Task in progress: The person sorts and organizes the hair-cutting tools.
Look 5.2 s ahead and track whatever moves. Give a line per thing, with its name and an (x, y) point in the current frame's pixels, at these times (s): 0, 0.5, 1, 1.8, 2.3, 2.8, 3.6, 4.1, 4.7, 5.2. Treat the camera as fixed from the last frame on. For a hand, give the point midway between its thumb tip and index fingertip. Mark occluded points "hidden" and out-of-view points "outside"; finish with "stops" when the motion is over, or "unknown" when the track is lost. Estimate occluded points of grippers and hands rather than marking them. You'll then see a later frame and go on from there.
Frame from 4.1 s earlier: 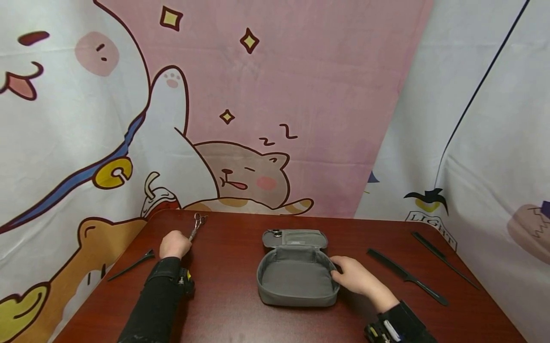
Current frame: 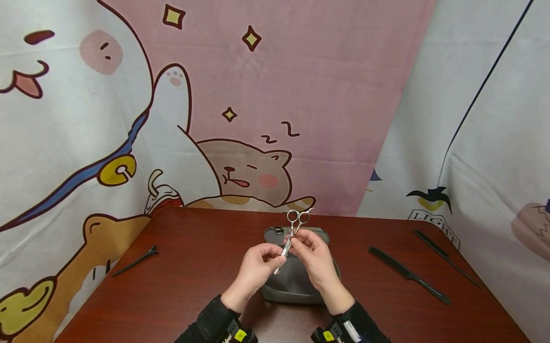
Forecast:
silver hair-cutting scissors: (290, 239) (292, 239) (298, 238) (293, 246) (290, 252) (289, 255) (288, 253) (282, 249) (269, 242) (263, 239)
left hand: (287, 259) (290, 259) (284, 243) (285, 238) (288, 246) (285, 253) (281, 250) (269, 245) (253, 240) (244, 238)
right hand: (294, 238) (295, 239) (299, 239) (300, 250) (297, 257) (295, 260) (294, 257) (308, 245) (326, 230) (335, 229)

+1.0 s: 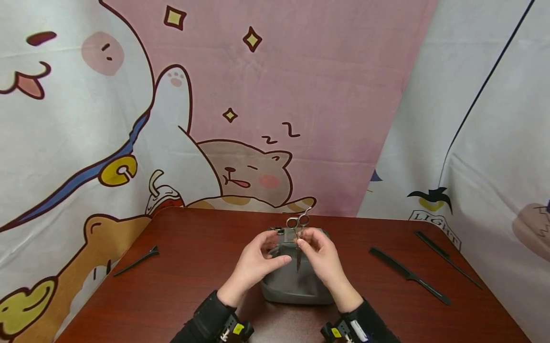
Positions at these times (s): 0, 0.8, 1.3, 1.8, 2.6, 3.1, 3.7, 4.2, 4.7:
silver hair-cutting scissors: (298, 238) (294, 246) (291, 253) (289, 256) (289, 253) (283, 249) (269, 243) (263, 240) (258, 239)
left hand: (285, 244) (285, 238) (289, 247) (286, 253) (282, 250) (269, 245) (253, 240) (245, 238) (240, 239)
right hand: (300, 239) (301, 250) (297, 258) (296, 260) (295, 257) (309, 245) (327, 231) (336, 229) (333, 233)

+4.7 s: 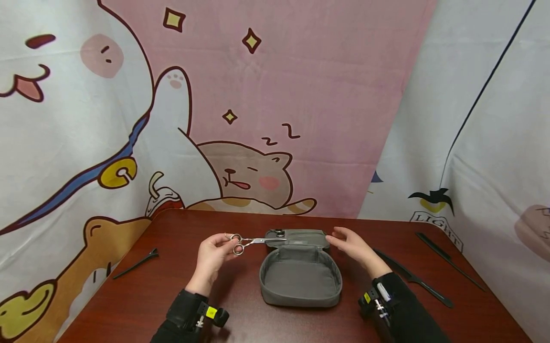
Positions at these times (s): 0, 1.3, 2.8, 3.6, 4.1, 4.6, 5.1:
silver hair-cutting scissors: (258, 241) (255, 241) (259, 240) (267, 238) (276, 237) (282, 238) (288, 237)
left hand: (240, 241) (237, 242) (240, 241) (250, 239) (258, 238) (263, 237) (269, 235)

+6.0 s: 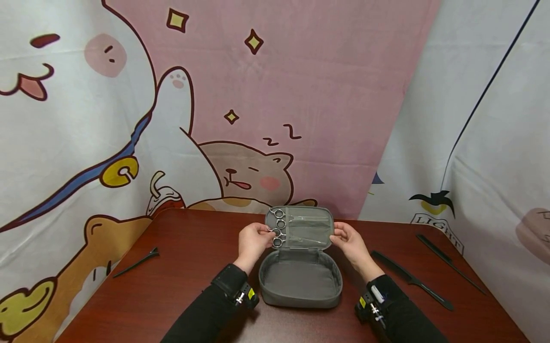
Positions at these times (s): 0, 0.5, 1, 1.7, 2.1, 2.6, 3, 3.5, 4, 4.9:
left hand: (275, 234) (274, 234) (272, 238) (271, 263) (268, 269) stops
right hand: (334, 232) (334, 233) (334, 233) (334, 233) (332, 236) (331, 241) (332, 244) (335, 245) (360, 244) (417, 272)

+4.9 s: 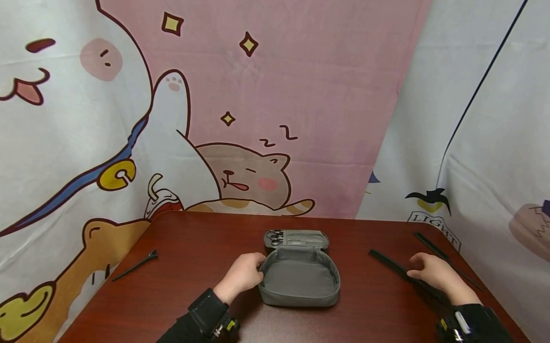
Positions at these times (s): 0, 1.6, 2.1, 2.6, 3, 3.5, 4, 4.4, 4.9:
black wide comb with handle: (408, 275) hidden hidden (405, 272) (377, 239) (352, 226) (334, 225) (324, 228) (307, 239)
left hand: (266, 271) (266, 270) (266, 270) (266, 271) (265, 271) (266, 270) (266, 266) (283, 234) (299, 224)

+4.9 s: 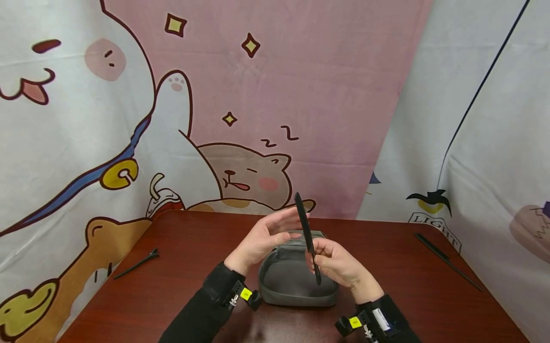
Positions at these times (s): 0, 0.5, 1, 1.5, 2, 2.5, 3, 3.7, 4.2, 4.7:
black wide comb with handle: (308, 238) (301, 246) (299, 248) (294, 245) (291, 245) (291, 247) (290, 251) (291, 262) (293, 269) (295, 274)
left hand: (300, 223) (304, 231) (298, 236) (295, 236) (293, 236) (293, 238) (294, 242) (298, 254) (305, 260) (311, 266)
right hand: (315, 258) (310, 264) (308, 267) (311, 253) (327, 246) (332, 250) (336, 262) (338, 273) stops

